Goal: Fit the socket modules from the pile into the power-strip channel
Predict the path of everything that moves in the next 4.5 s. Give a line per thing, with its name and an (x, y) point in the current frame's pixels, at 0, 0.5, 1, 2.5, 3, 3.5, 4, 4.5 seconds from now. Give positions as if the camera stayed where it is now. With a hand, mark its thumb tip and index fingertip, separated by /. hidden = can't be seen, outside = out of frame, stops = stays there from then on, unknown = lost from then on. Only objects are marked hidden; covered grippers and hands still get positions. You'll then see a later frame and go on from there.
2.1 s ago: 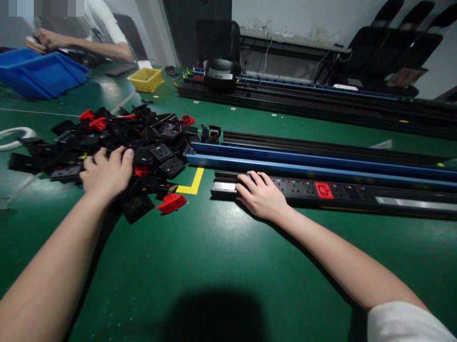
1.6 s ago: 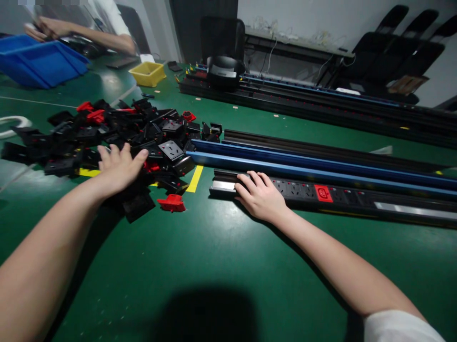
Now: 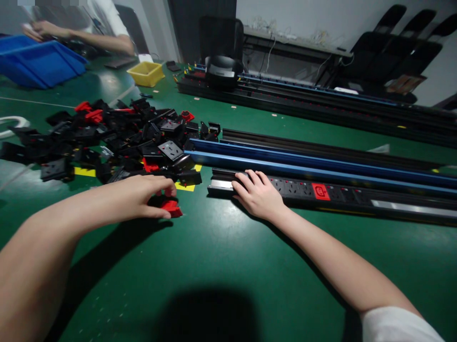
red socket module: (171, 208) (175, 205) (193, 192) (206, 177) (207, 176) (211, 178) (227, 179) (231, 180)
left hand: (173, 213)/(171, 200) (175, 211)/(176, 199) (198, 199)/(193, 190) (203, 168)/(207, 169) (202, 168)/(206, 168) (210, 172)/(202, 173) (220, 177)/(218, 180) (210, 170)/(217, 182)
right hand: (235, 196)/(233, 184) (235, 196)/(233, 184) (235, 196)/(233, 183) (235, 196)/(233, 183) (235, 196)/(232, 183) (235, 196)/(236, 173) (235, 196)/(235, 172) (236, 196)/(230, 179)

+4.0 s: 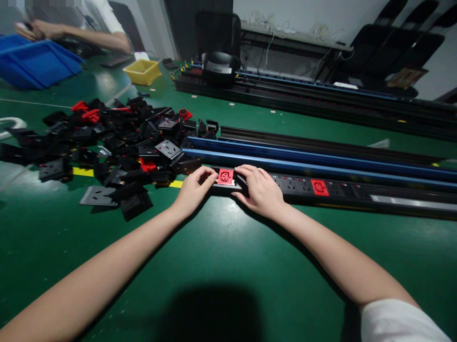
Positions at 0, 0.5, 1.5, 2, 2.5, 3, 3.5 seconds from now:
red socket module: (226, 177) (229, 177) (227, 176) (237, 176) stops
left hand: (218, 175)/(217, 178) (208, 167)/(215, 179) (206, 169)/(212, 179) (207, 170)/(212, 179) (208, 173)/(213, 181) (194, 168)/(199, 168) (196, 172)/(189, 162)
right hand: (233, 193)/(234, 169) (235, 194)/(228, 176) (238, 193)/(221, 182) (235, 193)/(232, 183) (235, 194)/(228, 179) stops

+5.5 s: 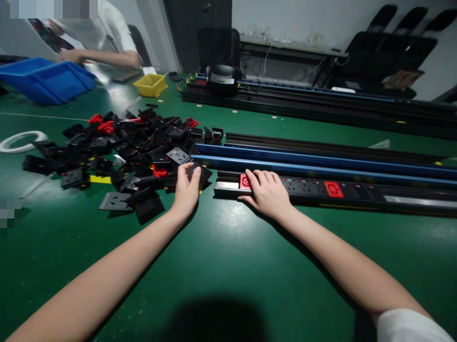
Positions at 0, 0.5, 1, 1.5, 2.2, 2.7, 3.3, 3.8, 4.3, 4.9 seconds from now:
black socket module: (201, 176) (198, 178) (203, 179) (205, 180) (208, 179) (209, 179) (216, 180) (226, 180) stops
left hand: (199, 168)/(196, 166) (193, 165)/(198, 164) (201, 168)/(204, 169) (201, 170)/(203, 170) (207, 173)/(206, 164) (208, 174)/(206, 163) (216, 179)/(206, 183) (221, 181)/(216, 183) (229, 192)/(222, 177) (227, 194)/(220, 175)

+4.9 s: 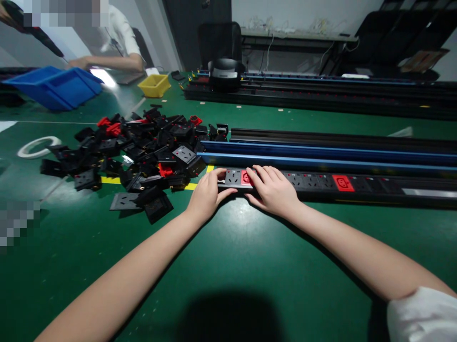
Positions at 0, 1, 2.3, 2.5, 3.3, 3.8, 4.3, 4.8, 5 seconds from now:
red socket module: (247, 178) (256, 177) stops
black socket module: (233, 177) (243, 177) stops
black socket module: (196, 166) (196, 166) (198, 167) (200, 168) (205, 171) stops
left hand: (235, 191)/(227, 172) (224, 178)/(225, 178) (213, 173)/(213, 171) (210, 175)/(205, 164) (210, 177)/(207, 165) (209, 177)/(206, 165) (209, 178)/(204, 166) (209, 179)/(206, 168) (209, 178)/(207, 168)
right hand: (247, 193)/(248, 169) (248, 193)/(238, 174) stops

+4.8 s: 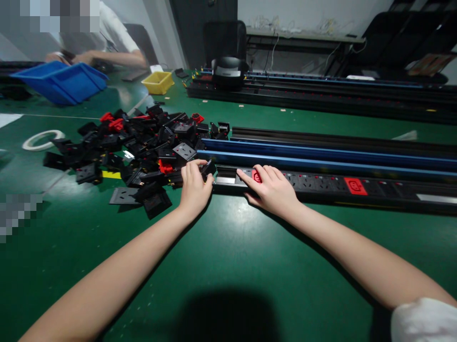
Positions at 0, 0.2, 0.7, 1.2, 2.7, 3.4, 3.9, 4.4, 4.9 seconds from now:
left hand: (208, 176)/(206, 166) (208, 176)/(207, 166) (208, 176)/(206, 166) (208, 176)/(207, 168) (197, 161)/(199, 161) (208, 167)/(202, 160) (213, 167)/(203, 159) unknown

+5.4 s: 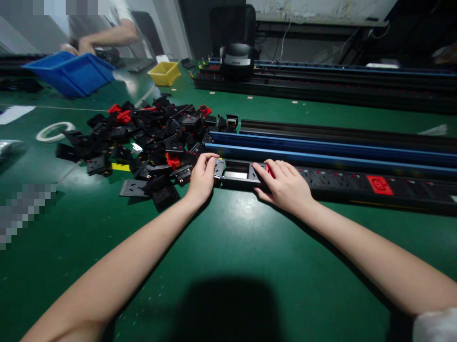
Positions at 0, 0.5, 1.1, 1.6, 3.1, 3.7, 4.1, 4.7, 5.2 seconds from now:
black socket module: (256, 172) (256, 172) (256, 172) (256, 172) (256, 172) (256, 172) (256, 172) (261, 172) (268, 172)
black socket module: (217, 167) (219, 168) (225, 169) (227, 169) (242, 171) (242, 170) (242, 171) (246, 170) (253, 173)

